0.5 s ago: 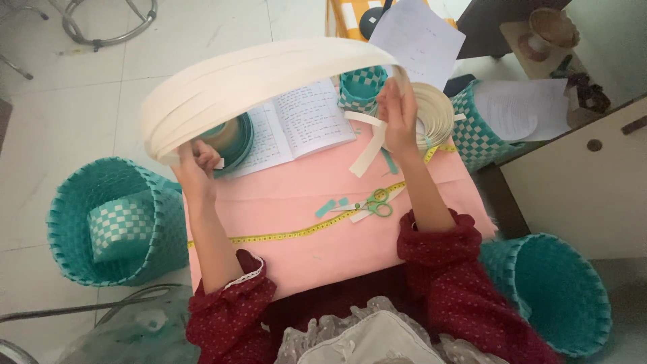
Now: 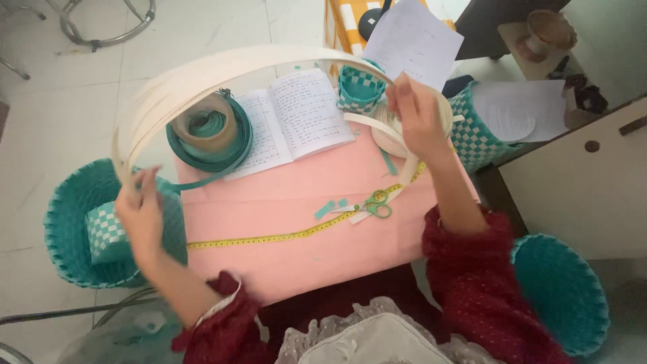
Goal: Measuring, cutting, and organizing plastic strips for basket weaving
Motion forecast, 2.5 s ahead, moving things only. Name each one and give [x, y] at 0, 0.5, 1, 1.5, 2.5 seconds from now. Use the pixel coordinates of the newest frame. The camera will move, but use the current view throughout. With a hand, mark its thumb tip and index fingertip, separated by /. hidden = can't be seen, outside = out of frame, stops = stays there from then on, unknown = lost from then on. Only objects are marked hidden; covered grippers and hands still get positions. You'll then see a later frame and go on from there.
bundle of cream plastic strips: [261, 57] [276, 117] [311, 164] [333, 184] [270, 2]
left hand: [151, 173]/[158, 173] [195, 278]/[144, 232] [291, 188]/[290, 180] [216, 238]/[208, 256] [241, 205]/[245, 212]
right hand: [403, 80]/[391, 111] [356, 95]/[381, 111] [334, 163]/[351, 164] [479, 129]/[484, 139] [502, 86]/[492, 105]

